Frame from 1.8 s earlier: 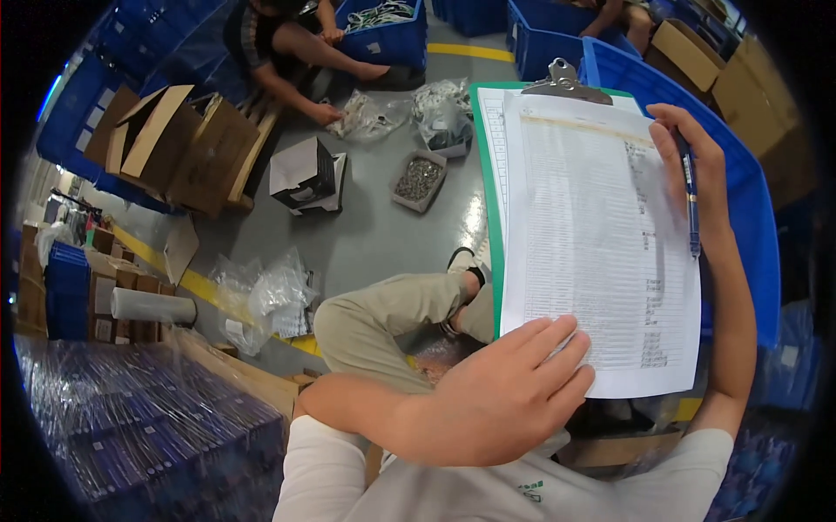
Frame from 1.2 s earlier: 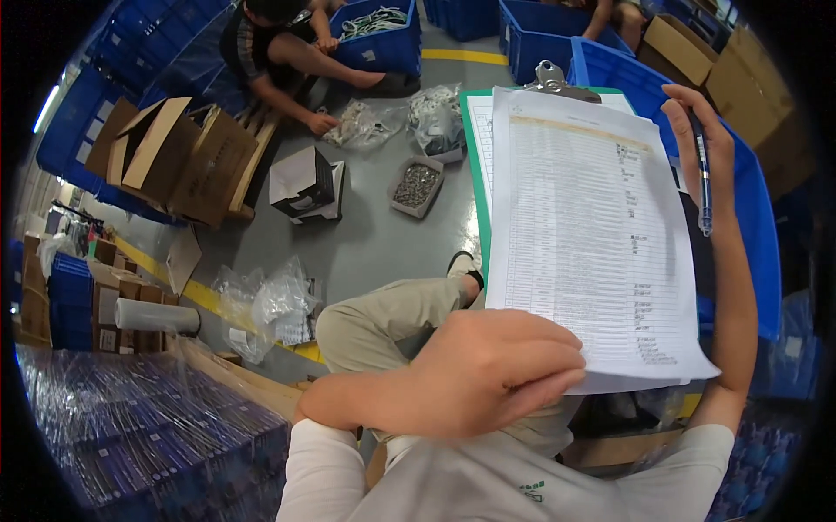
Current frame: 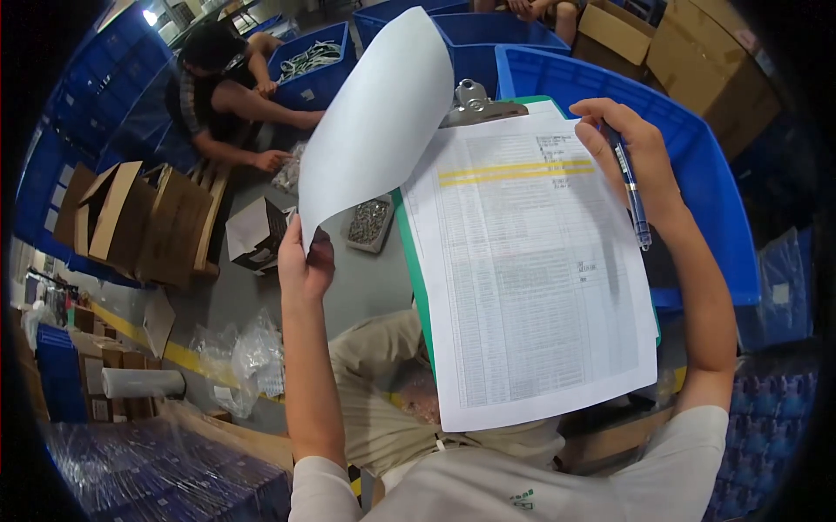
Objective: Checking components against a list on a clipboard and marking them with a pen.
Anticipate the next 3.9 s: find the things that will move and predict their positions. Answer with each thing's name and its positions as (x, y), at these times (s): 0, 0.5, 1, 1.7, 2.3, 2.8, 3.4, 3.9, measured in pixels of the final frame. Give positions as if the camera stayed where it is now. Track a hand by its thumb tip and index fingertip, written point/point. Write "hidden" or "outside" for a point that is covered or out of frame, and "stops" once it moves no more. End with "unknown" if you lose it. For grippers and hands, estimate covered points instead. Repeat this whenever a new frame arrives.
green clipboard with metal clip: (525, 248) (525, 248) (525, 248) (518, 253) (525, 284) (529, 287) (522, 287) (509, 292)
stapled printed list sheets: (529, 268) (534, 264) (527, 267) (516, 276) (515, 299) (521, 300) (520, 294) (506, 298)
blue pen: (628, 187) (609, 199) (598, 223) (605, 236) (606, 241) (600, 236) (650, 187) (614, 242)
left hand: (298, 214)/(306, 213) (339, 228)/(344, 234) (335, 239)/(363, 232) (419, 225)/(467, 229) (432, 259)/(484, 270) (462, 276)/(490, 266) (444, 282)/(471, 273) (438, 285)/(458, 261)
right hand: (583, 130)/(581, 114) (569, 151)/(566, 129) (547, 201)/(536, 166) (554, 214)/(533, 178) (551, 224)/(531, 184) (549, 209)/(531, 175) (588, 171)/(556, 173) (562, 246)/(550, 228)

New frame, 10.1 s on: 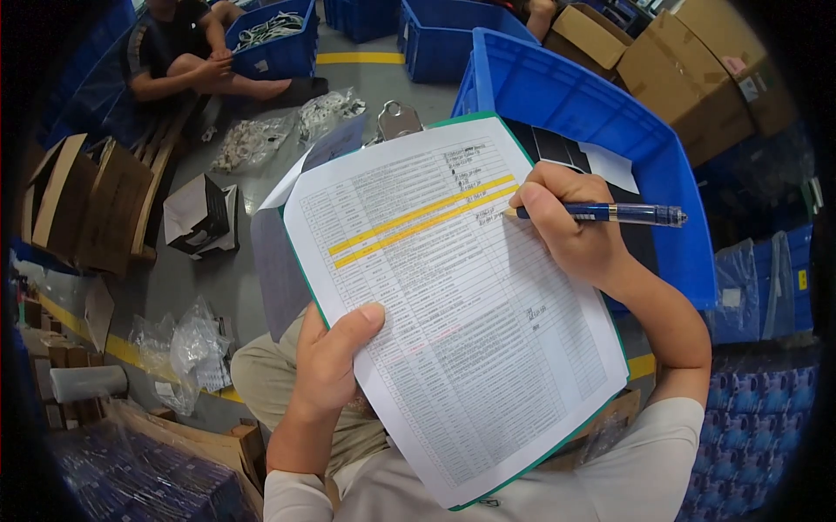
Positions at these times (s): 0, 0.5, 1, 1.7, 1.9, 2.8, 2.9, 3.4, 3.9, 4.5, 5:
green clipboard with metal clip: (455, 290) (454, 288) (459, 292) (467, 296) (467, 296) (467, 296) (467, 296) (467, 296) (467, 296) (467, 296) (409, 329)
stapled printed list sheets: (456, 294) (454, 292) (463, 292) (475, 292) (471, 291) (472, 292) (473, 291) (472, 285) (493, 243) (535, 245) (368, 317)
blue pen: (598, 213) (596, 209) (597, 205) (605, 220) (602, 224) (597, 229) (599, 231) (593, 232) (632, 150) (628, 160) (619, 172)
right hand: (530, 192)/(525, 215) (530, 192)/(526, 215) (531, 186)/(524, 211) (546, 181)/(536, 208) (543, 183)/(532, 202) (535, 190)/(526, 187) (536, 191)/(528, 186) (529, 191)/(521, 185) (586, 117)/(562, 128) (569, 105)/(550, 103) (568, 114)/(554, 106)

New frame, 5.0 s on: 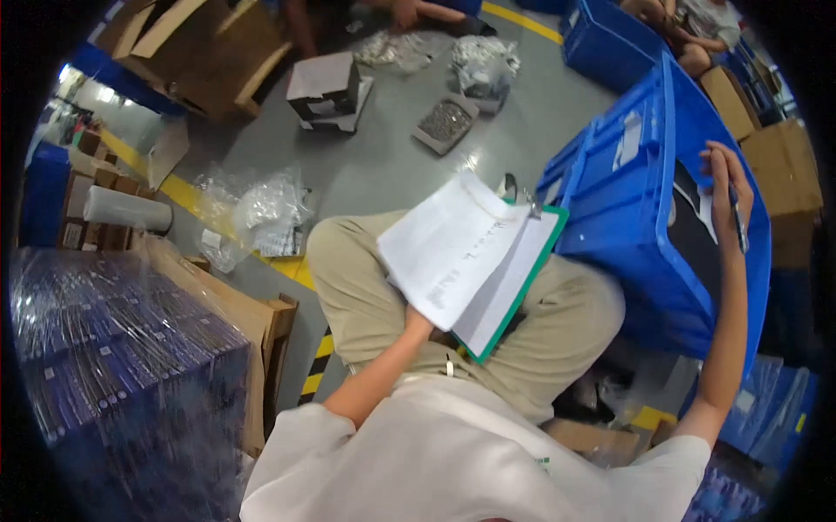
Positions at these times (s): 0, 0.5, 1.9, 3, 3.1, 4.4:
green clipboard with metal clip: (494, 274) (489, 267) (757, 338) (683, 206) stops
stapled printed list sheets: (453, 248) (467, 260) (378, 143) (686, 184) stops
blue pen: (737, 219) (511, 311) (748, 484) (756, 256) (758, 242) hidden
left hand: (435, 293)/(433, 283) (435, 282)/(450, 278) (325, 236)/(334, 214) (478, 282)/(474, 271) (470, 272)/(465, 257) (470, 293)/(473, 278)
right hand: (721, 159)/(712, 148) (521, 286)/(531, 277) (767, 422)/(779, 405) (750, 223)/(745, 215) (753, 213)/(747, 205) unknown

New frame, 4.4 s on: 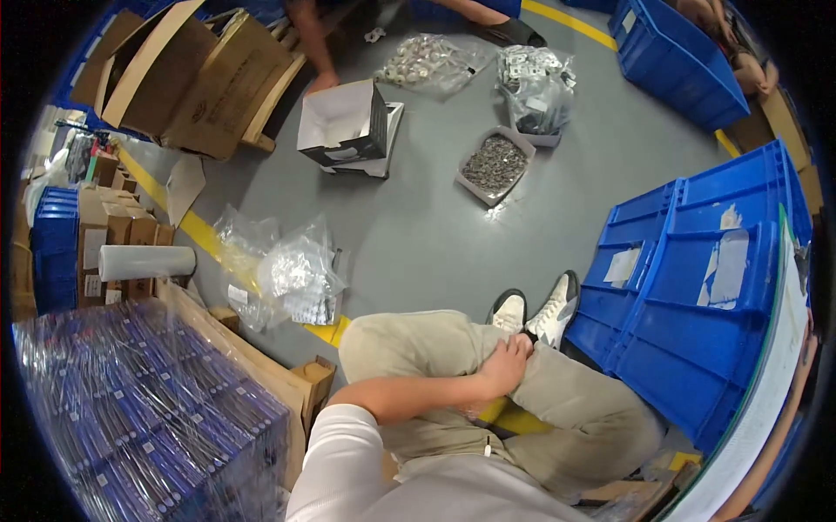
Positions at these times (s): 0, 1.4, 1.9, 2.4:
left hand: (516, 368)/(519, 349) (518, 362)/(528, 340) (513, 355)/(525, 332) (488, 352)/(500, 334)

